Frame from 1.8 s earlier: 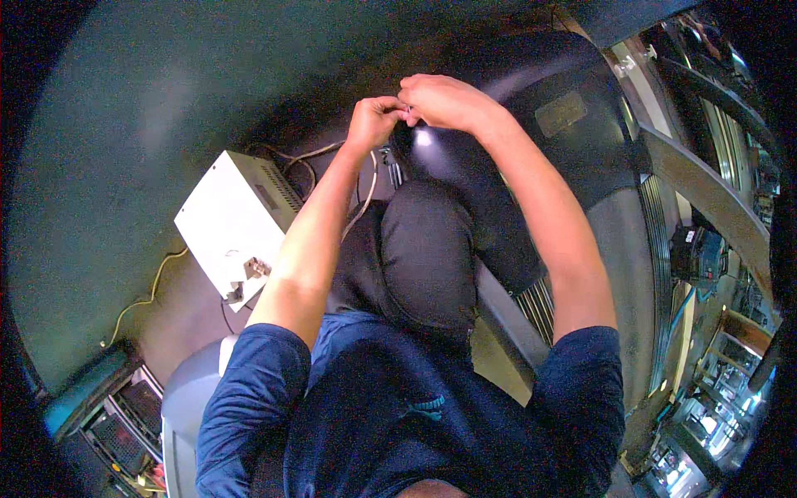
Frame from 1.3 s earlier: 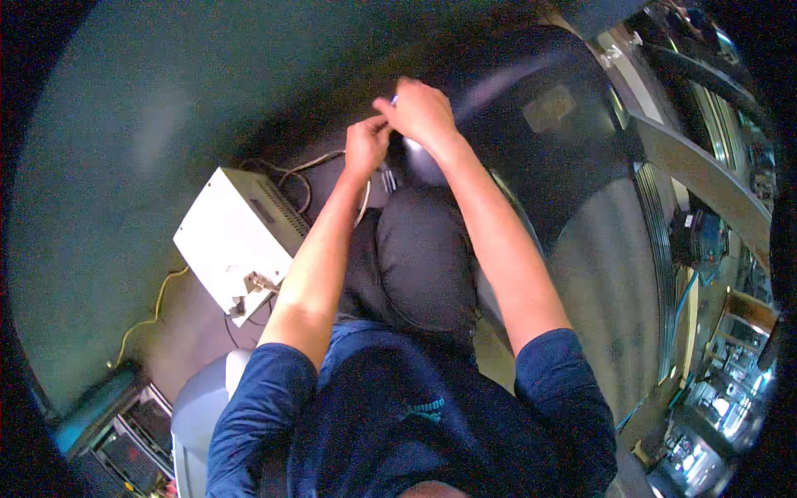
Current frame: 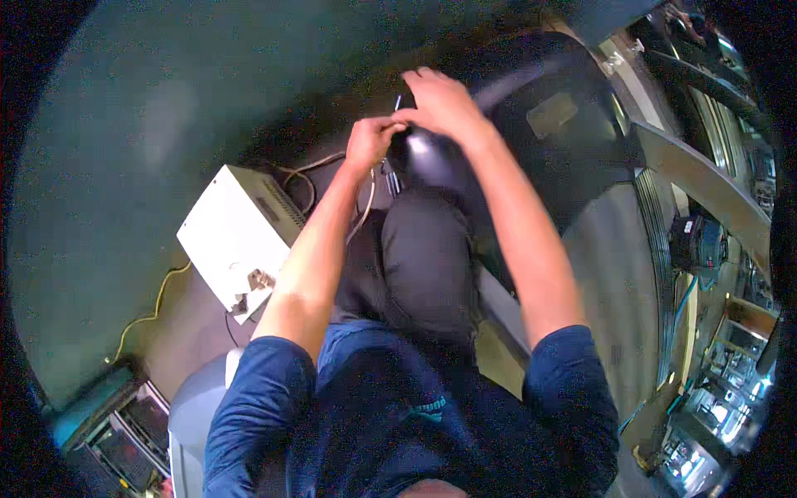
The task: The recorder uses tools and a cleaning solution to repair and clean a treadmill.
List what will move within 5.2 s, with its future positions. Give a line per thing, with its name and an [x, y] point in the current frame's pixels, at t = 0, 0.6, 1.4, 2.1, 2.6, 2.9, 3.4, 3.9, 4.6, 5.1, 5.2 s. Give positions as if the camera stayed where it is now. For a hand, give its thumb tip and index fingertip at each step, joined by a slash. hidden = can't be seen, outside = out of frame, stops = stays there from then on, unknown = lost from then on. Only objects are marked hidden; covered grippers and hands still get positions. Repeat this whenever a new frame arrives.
single long metal hex key: [398, 105] [409, 119] [405, 118] [405, 105] [406, 97] [406, 88] [402, 114] [468, 189] [544, 298] [537, 297] [537, 293]
left hand: [410, 129]/[407, 122] [408, 126]/[410, 121] [412, 110]/[406, 102] [400, 88]/[409, 88] [394, 84]/[387, 91] [406, 76]/[403, 86] [400, 99]/[405, 104] [390, 92]/[395, 93] [558, 296]/[560, 305] [539, 301]/[545, 304] [540, 300]/[547, 301]
right hand: [409, 104]/[421, 99] [411, 118]/[416, 108] [415, 207]/[426, 198] [534, 390]/[531, 389] [548, 400]/[558, 394] [547, 393]/[557, 386] [589, 376]/[593, 367] [582, 321]/[581, 311] [543, 305]/[546, 289] [520, 298]/[522, 285] [521, 298]/[522, 286]

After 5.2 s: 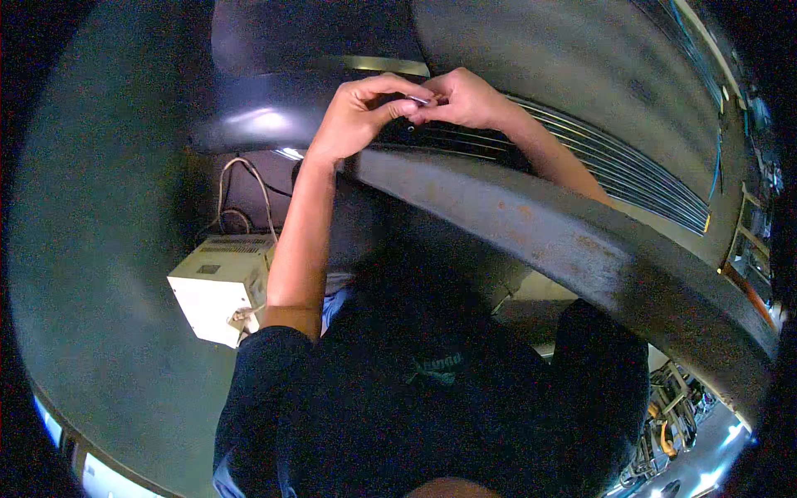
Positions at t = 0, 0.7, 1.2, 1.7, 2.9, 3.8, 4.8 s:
single long metal hex key: [421, 101] [430, 119] [428, 122] [419, 117] [420, 127] [411, 127] [426, 128]
left hand: [417, 107]/[428, 99] [419, 120]/[433, 115] [421, 121]/[434, 116] [406, 120]/[412, 117] [417, 131]/[420, 121] [416, 136]/[422, 127] [418, 129]/[420, 124]

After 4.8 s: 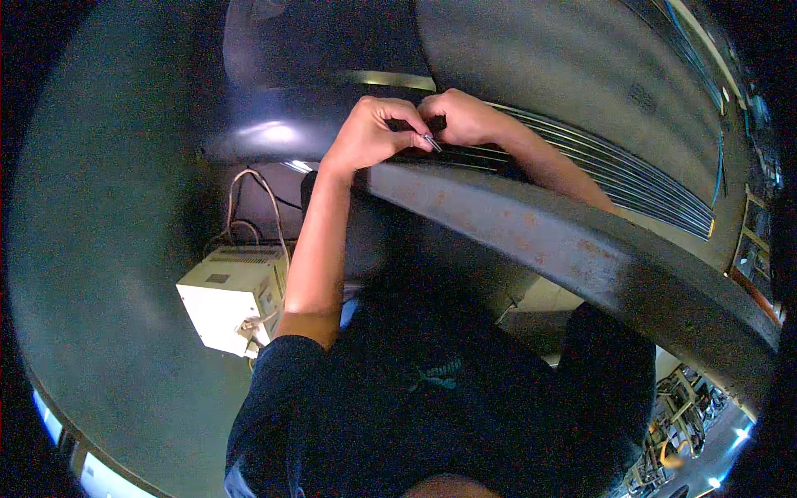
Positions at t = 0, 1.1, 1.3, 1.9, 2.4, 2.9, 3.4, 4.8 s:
left hand: [425, 143]/[427, 138] [427, 147]/[433, 137] [426, 144]/[432, 138] [423, 142]/[425, 137] [424, 143]/[429, 138] [423, 147]/[431, 141] [439, 152]/[409, 142] [436, 138]/[453, 130]
right hand: [432, 138]/[420, 124] [433, 138]/[422, 128] [433, 140]/[423, 127] [429, 144]/[421, 126] [428, 141]/[422, 126] [428, 141]/[426, 127] [428, 142]/[417, 132] [451, 137]/[435, 126]

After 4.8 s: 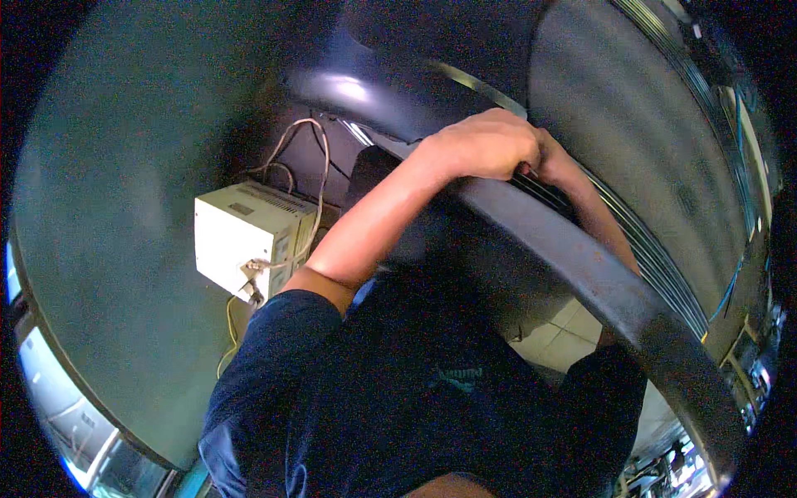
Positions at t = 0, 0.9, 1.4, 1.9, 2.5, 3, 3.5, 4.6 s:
single long metal hex key: hidden [509, 157] [507, 154] [506, 172] [501, 163] [494, 170] [507, 165] hidden
left hand: [512, 162]/[528, 161] [514, 175]/[519, 153] [494, 148]/[514, 150] [490, 159]/[517, 164] [510, 184]/[496, 156] [499, 163]/[510, 168] [498, 168]/[521, 165] [496, 171]/[502, 171]
right hand: [517, 167]/[506, 152] [508, 160]/[504, 151] [499, 169]/[497, 156] [496, 167]/[491, 160] [500, 168]/[492, 152] [504, 173]/[497, 159] [495, 168]/[492, 155] [491, 162]/[489, 156]

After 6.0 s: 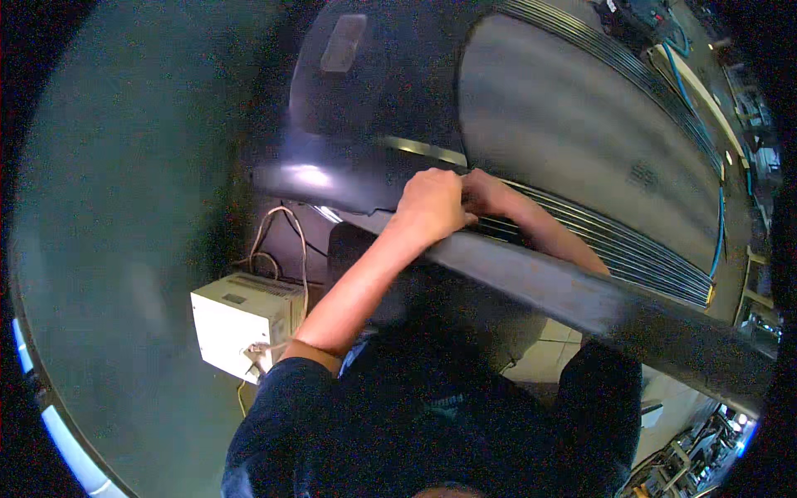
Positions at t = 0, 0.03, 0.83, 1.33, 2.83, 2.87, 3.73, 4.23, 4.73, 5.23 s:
hex key set in green holder: [326, 213] [326, 213] [326, 213] [326, 213] [326, 213] [326, 213] [326, 213] [326, 213] [326, 213] [309, 217]
left hand: [472, 220]/[455, 199] [466, 217]/[450, 199] [460, 213]/[459, 197] [450, 216]/[457, 211] [451, 214]/[456, 208] [451, 215]/[456, 209] [444, 214]/[452, 211] [446, 218]/[452, 216] [448, 215]/[454, 211] [313, 219]/[308, 219]
right hand: [460, 211]/[453, 202] [459, 212]/[451, 202] [459, 207]/[451, 199] [467, 203]/[469, 194] [446, 201]/[457, 192] [445, 202]/[458, 194] [463, 219]/[448, 212] [464, 230]/[454, 218] [460, 221]/[456, 211] [471, 191]/[468, 189]

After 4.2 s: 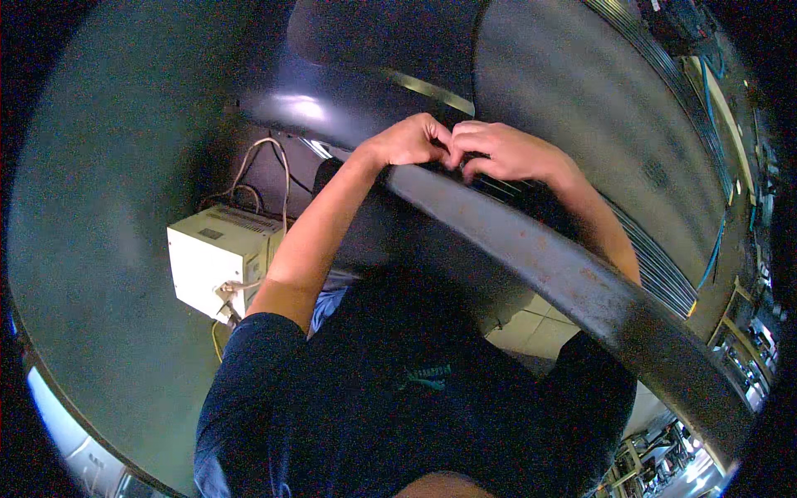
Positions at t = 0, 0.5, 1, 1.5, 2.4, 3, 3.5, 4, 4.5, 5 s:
single long metal hex key: [453, 162] [458, 162] hidden hidden [504, 270] hidden hidden hidden hidden hidden
hex key set in green holder: [316, 148] [316, 148] [299, 147] [283, 150] [255, 182] hidden hidden hidden hidden hidden
left hand: [448, 165]/[455, 164] [451, 162]/[458, 159] [303, 149]/[298, 149] [328, 144]/[325, 151] [263, 206]/[276, 212] unknown
right hand: [468, 181]/[459, 166] [465, 170]/[462, 159] [482, 141]/[480, 138] [649, 245]/[641, 249] [507, 272]/[507, 274] [627, 247]/[637, 251] [545, 252]/[571, 237] unknown

